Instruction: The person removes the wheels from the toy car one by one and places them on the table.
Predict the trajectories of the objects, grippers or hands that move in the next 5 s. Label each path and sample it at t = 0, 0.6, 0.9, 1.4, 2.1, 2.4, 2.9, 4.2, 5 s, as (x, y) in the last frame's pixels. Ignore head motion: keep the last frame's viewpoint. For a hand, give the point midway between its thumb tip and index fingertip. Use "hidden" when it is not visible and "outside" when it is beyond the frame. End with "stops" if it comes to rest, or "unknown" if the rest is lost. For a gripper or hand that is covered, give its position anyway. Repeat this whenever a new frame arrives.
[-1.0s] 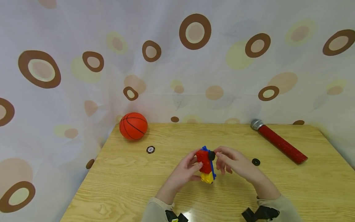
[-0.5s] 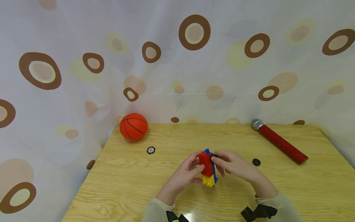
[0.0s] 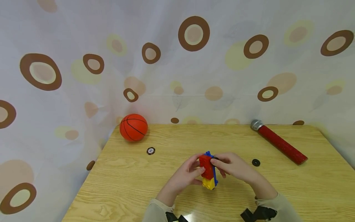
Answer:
red, yellow and blue toy car: (208, 171) (210, 172) (210, 172) (205, 168) (203, 166) stops
small black toy wheel: (215, 160) (217, 161) (217, 160) (222, 158) (228, 152) (231, 151) (237, 151) (259, 153) (273, 156)
right hand: (215, 164) (216, 164) (215, 164) (221, 160) (229, 153) (231, 152) (236, 152) (262, 153) (272, 157)

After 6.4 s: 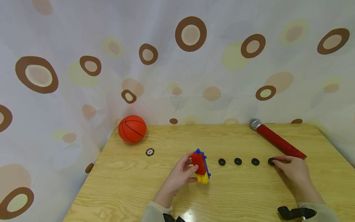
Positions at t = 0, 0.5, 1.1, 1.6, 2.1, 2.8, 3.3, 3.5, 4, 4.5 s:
red, yellow and blue toy car: (201, 166) (200, 166) (200, 166) (199, 165) (199, 166) (202, 172) (209, 178) (210, 178) (210, 177) (209, 180)
left hand: (201, 156) (200, 155) (200, 155) (200, 157) (201, 158) (204, 161) (212, 168) (213, 169) (209, 175) (206, 177)
right hand: (274, 157) (274, 157) (275, 155) (263, 145) (244, 149) (227, 159) (218, 166) (218, 169) (223, 171) (221, 177)

